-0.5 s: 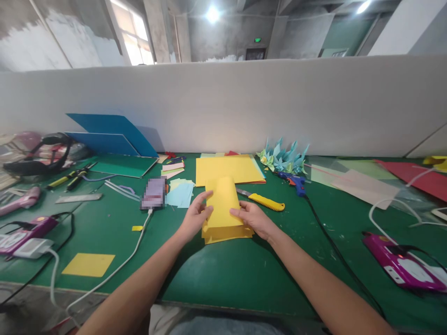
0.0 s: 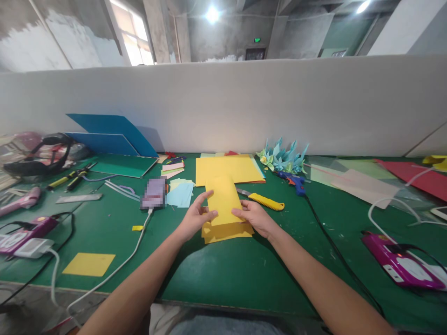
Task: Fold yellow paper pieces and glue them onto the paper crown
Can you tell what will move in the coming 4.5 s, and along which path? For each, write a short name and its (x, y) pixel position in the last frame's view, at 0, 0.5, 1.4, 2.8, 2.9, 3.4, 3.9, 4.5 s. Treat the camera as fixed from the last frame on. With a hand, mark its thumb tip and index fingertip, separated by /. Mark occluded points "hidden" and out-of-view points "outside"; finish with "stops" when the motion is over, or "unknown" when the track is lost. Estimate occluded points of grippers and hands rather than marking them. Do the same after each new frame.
folded yellow paper piece: (223, 202) (224, 201) (224, 200) (223, 212) stops
left hand: (219, 212)/(213, 192) (219, 212)/(216, 193) (220, 213)/(219, 199) (212, 224)/(216, 212) stops
right hand: (228, 211)/(228, 205) (229, 212)/(229, 205) (229, 211)/(229, 204) (238, 221)/(242, 216) (240, 225)/(244, 219) (234, 213)/(237, 213) (229, 198)/(232, 194) (225, 194)/(229, 191)

